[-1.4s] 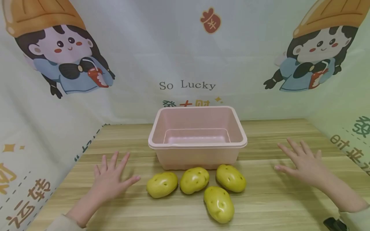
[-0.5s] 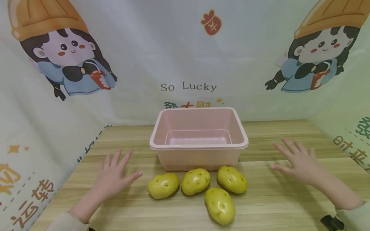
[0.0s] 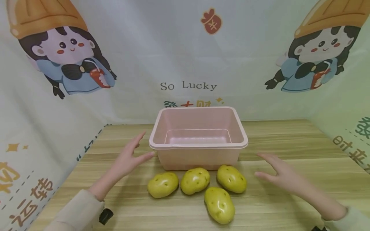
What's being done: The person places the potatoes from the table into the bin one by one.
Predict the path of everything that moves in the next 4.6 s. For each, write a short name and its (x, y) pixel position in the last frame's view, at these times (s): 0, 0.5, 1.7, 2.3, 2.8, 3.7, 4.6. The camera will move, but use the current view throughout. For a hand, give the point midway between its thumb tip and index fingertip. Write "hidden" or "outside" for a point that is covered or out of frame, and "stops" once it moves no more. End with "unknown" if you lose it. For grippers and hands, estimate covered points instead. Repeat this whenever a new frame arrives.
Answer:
yellow potato: (232, 179) (232, 179) (230, 182) (226, 183) (226, 182) (226, 176) (225, 153)
left hand: (148, 139) (157, 137) (159, 137) (156, 135) stops
right hand: (246, 159) (229, 169) (222, 178) (217, 178) (217, 178) (217, 170) (217, 147)

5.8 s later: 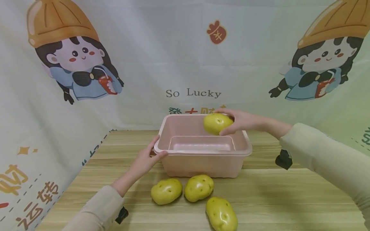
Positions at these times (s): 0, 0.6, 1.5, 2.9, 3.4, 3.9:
yellow potato: (219, 124) (212, 115) (205, 115) (185, 149) stops
right hand: (210, 122) (203, 115) (198, 114) (209, 122) (217, 144) (216, 173)

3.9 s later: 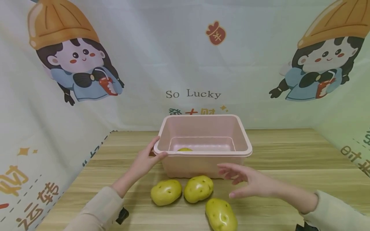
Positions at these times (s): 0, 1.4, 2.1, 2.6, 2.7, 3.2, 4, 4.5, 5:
yellow potato: (221, 216) (220, 216) (223, 210) (224, 199) (225, 195) (227, 178) (224, 147) (219, 128) (212, 117)
right hand: (216, 174) (209, 210) (213, 204) (213, 195) (213, 191) (216, 175) (213, 145) (208, 127) (202, 115)

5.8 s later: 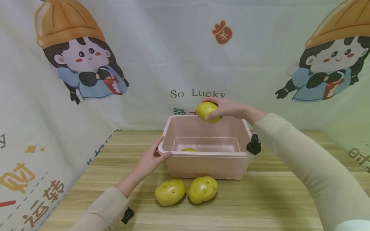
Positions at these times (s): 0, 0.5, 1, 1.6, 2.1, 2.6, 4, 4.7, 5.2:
yellow potato: (209, 112) (208, 115) (210, 123) (225, 144) stops
right hand: (198, 111) (198, 113) (198, 113) (199, 109) (199, 118) (197, 147) (194, 187) (196, 192) (196, 190)

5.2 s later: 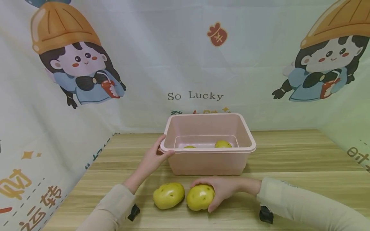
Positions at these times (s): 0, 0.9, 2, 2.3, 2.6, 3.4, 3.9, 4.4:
yellow potato: (201, 198) (203, 178) (201, 135) (201, 126) (202, 122) (204, 114) (206, 115) (207, 118)
right hand: (194, 193) (196, 176) (193, 135) (193, 126) (194, 122) (194, 115) (196, 114) (198, 117)

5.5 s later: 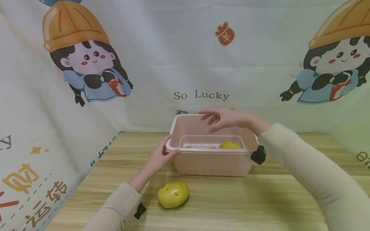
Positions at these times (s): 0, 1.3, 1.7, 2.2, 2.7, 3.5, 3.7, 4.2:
yellow potato: (173, 195) (173, 195) (173, 195) (173, 195) (173, 195) (176, 195) (178, 194) (179, 190)
right hand: (197, 122) (176, 179) (175, 183) (171, 188) (171, 188) (173, 187) (174, 187) (176, 184)

